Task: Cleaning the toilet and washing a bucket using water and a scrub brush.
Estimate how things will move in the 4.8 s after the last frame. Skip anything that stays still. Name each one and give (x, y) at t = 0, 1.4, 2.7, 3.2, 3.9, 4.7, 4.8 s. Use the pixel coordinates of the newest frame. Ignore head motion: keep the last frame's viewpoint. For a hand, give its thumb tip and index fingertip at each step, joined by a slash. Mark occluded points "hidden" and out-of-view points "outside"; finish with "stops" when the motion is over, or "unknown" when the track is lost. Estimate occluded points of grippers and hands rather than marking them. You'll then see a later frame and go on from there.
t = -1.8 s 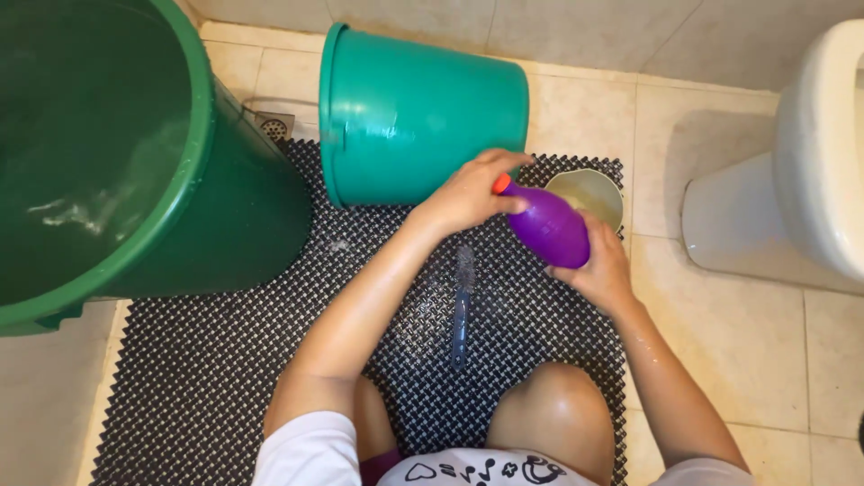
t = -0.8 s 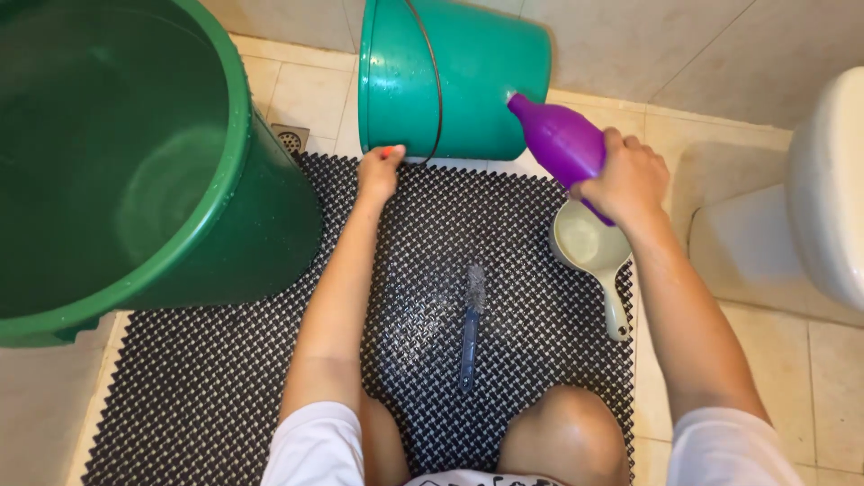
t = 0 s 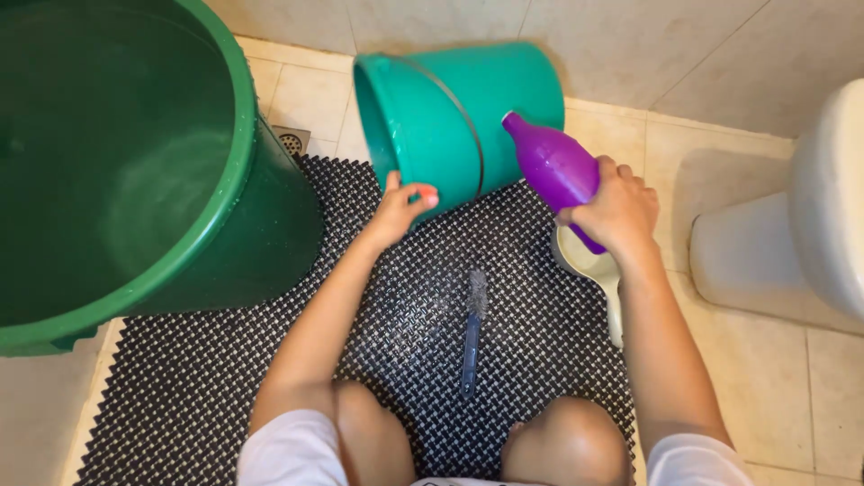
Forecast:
teal plastic bucket: (459, 124) (375, 284) (342, 295) (350, 276) (372, 266) (315, 161) (312, 152)
purple cleaner bottle: (559, 170) (556, 296) (534, 287) (535, 297) stops
orange bottle cap: (429, 200) (319, 254) (538, 242) (566, 292) stops
blue scrub brush: (474, 331) (474, 331) (474, 331) (474, 331) (461, 378) (333, 122) (323, 104)
left hand: (434, 200)/(432, 194) (336, 263)/(320, 240) (364, 254)/(350, 226) (334, 251)/(283, 228) (254, 216)/(261, 205) (278, 157)/(294, 153) (262, 163)/(275, 159)
right hand: (560, 220)/(597, 167) (593, 328)/(581, 273) (506, 329)/(552, 280) (519, 342)/(551, 335) (477, 362)/(473, 369) (449, 186)/(462, 165) (433, 169)/(448, 149)

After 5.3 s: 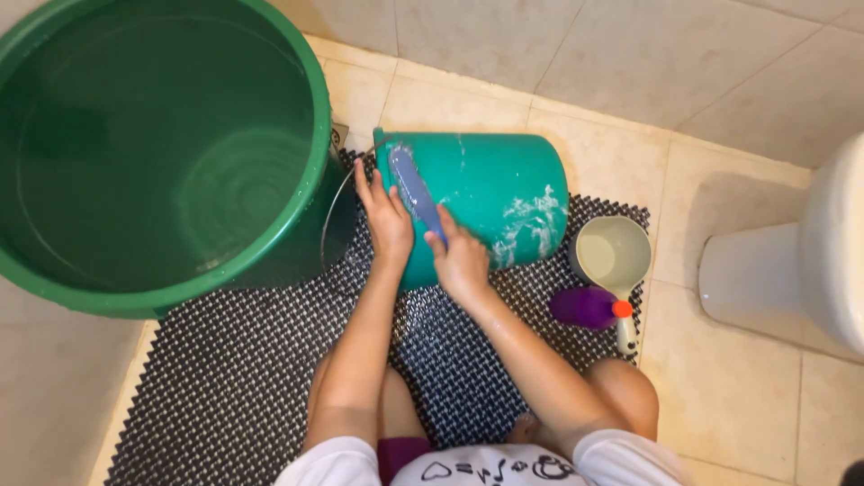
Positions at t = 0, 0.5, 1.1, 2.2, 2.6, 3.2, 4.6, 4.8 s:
teal plastic bucket: (473, 203) (470, 200) (467, 207) (474, 206) (483, 207) (482, 213) (479, 226) (480, 226)
blue scrub brush: (421, 203) (478, 181) (529, 186) (521, 203) (446, 214) (421, 268) (527, 205) (421, 224)
left hand: (394, 189)/(375, 165) (392, 169)/(389, 177) (383, 160)/(386, 170) (386, 157)/(390, 164) (396, 176)/(404, 171) (393, 179)/(403, 173) (394, 180)/(400, 197) (388, 181)/(397, 197)
right hand: (431, 231)/(446, 204) (479, 200)/(492, 189) (523, 197)/(530, 195) (522, 214)/(523, 207) (463, 228)/(466, 219) (437, 278)/(443, 252) (524, 212)/(526, 230) (427, 242)/(432, 227)

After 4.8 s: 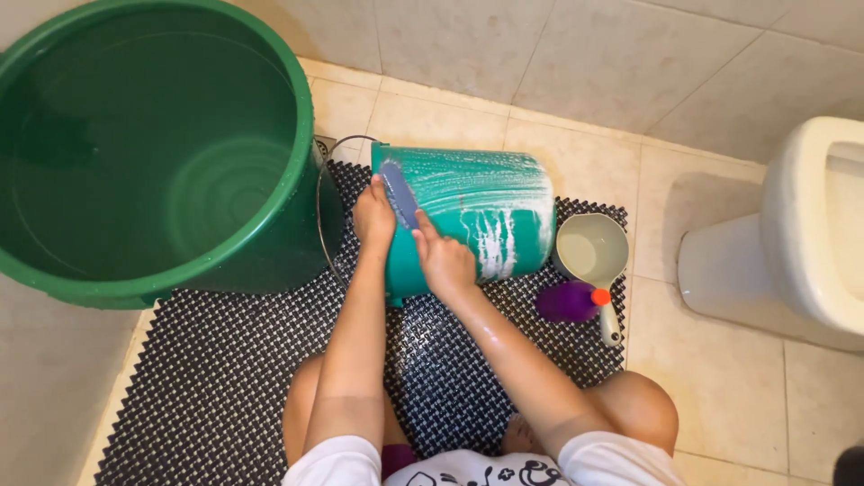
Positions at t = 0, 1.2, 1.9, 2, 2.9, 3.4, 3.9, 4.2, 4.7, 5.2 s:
teal plastic bucket: (467, 219) (470, 214) (464, 218) (458, 221) (464, 232) (463, 222) (463, 237) (467, 217) (468, 213) (482, 228)
blue scrub brush: (404, 203) (567, 235) (445, 209) (521, 204) (460, 203) (401, 221) (384, 173) (406, 217) (479, 187) (425, 213)
left hand: (375, 176)/(385, 192) (391, 203)/(386, 207) (373, 189)/(381, 196) (367, 190)/(375, 198) (373, 188)/(384, 196) (373, 195)/(389, 199) (383, 234)/(394, 242) (375, 177)/(389, 187) (389, 193)/(388, 207) (394, 180)/(394, 198)
right hand: (415, 233)/(420, 221) (560, 248)/(568, 241) (466, 240)/(466, 239) (514, 227)/(516, 223) (467, 227)/(468, 220) (408, 245)/(409, 226) (393, 186)/(393, 180) (413, 245)/(414, 223) (491, 210)/(492, 205) (440, 240)/(442, 224)

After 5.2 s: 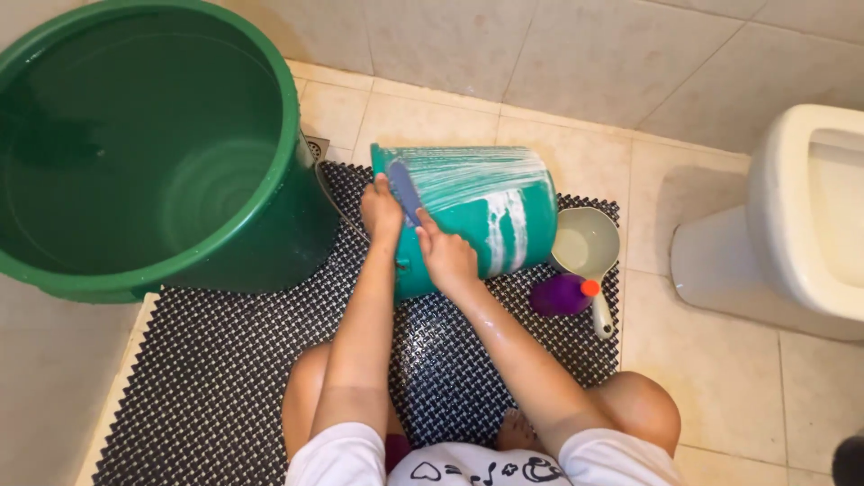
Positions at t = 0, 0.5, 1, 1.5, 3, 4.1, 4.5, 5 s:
teal plastic bucket: (467, 216) (492, 206) (494, 200) (435, 194) (446, 201) (454, 200) (449, 190) (469, 216)
blue scrub brush: (408, 201) (541, 178) (535, 172) (400, 192) (404, 188) (533, 171) (415, 185) (409, 167)
left hand: (378, 172)/(380, 189) (413, 163)/(413, 178) (423, 162)/(420, 174) (356, 189)/(365, 200) (381, 216)/(357, 215) (387, 193)/(370, 182) (381, 187)/(384, 189) (396, 217)/(395, 212)
right hand: (423, 227)/(425, 212) (543, 196)/(548, 184) (533, 191)/(535, 181) (419, 217)/(422, 207) (411, 217)/(413, 197) (529, 189)/(534, 178) (430, 209)/(431, 194) (422, 187)/(420, 176)

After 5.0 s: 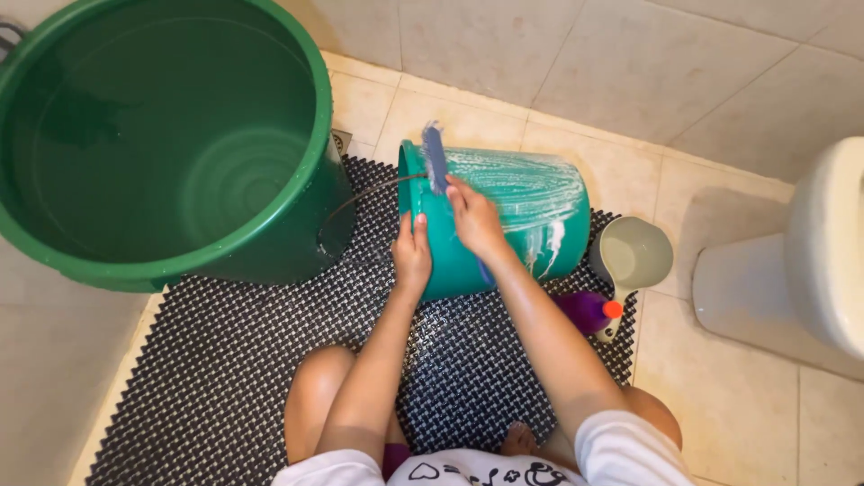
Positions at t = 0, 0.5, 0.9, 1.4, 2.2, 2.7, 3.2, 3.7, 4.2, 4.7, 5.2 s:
teal plastic bucket: (494, 220) (489, 224) (497, 230) (496, 220) (503, 216) (502, 216) (519, 215) (511, 208) (509, 208) (513, 208) (498, 202)
blue scrub brush: (437, 167) (416, 180) (429, 144) (426, 156) (435, 136) (459, 167) (490, 182) (596, 187) (446, 173) (451, 171) (584, 167)
left hand: (421, 217)/(419, 212) (424, 231)/(419, 222) (428, 239)/(425, 231) (429, 239)/(426, 230) (435, 241)/(429, 231) (435, 232)/(429, 226) (437, 180)/(437, 187) (428, 175)/(431, 175) (423, 178)/(432, 178) (426, 181)/(438, 180) (427, 190)/(427, 199)
right hand: (450, 187)/(447, 177) (433, 197)/(428, 187) (443, 162)/(441, 156) (444, 178)/(441, 167) (443, 147)/(442, 145) (481, 187)/(476, 178) (505, 204)/(503, 207) (590, 205)/(589, 205) (455, 204)/(456, 188) (457, 199)/(458, 184) (581, 177)/(580, 180)

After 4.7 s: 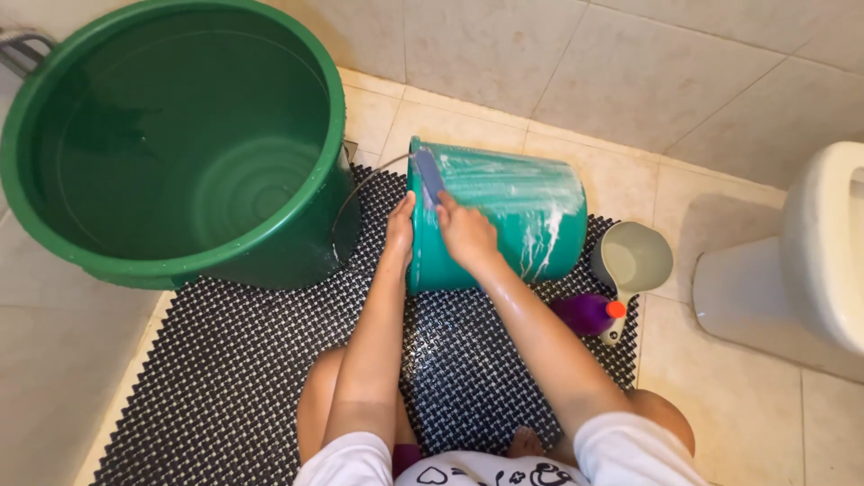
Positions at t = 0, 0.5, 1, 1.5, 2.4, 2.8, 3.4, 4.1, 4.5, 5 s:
teal plastic bucket: (495, 216) (479, 211) (495, 226) (494, 223) (489, 221) (492, 210) (487, 239) (480, 239) (482, 239) (478, 222)
blue scrub brush: (432, 182) (563, 176) (435, 198) (460, 194) (436, 200) (550, 190) (589, 214) (557, 212) (422, 225) (569, 208)
left hand: (410, 191)/(423, 190) (409, 200)/(410, 209) (408, 187)/(417, 196) (407, 184)/(416, 194) (401, 185)/(410, 197) (420, 212)/(425, 216) (401, 201)/(410, 213) (397, 200)/(405, 210) (396, 200)/(406, 214) (402, 233)/(408, 238)
right hand: (438, 210)/(439, 195) (559, 186)/(559, 189) (456, 226)/(462, 233) (473, 218)/(478, 234) (455, 227)/(460, 231) (544, 209)/(545, 218) (582, 226)/(584, 220) (553, 227)/(551, 229) (437, 254)/(446, 258) (560, 228)/(562, 222)

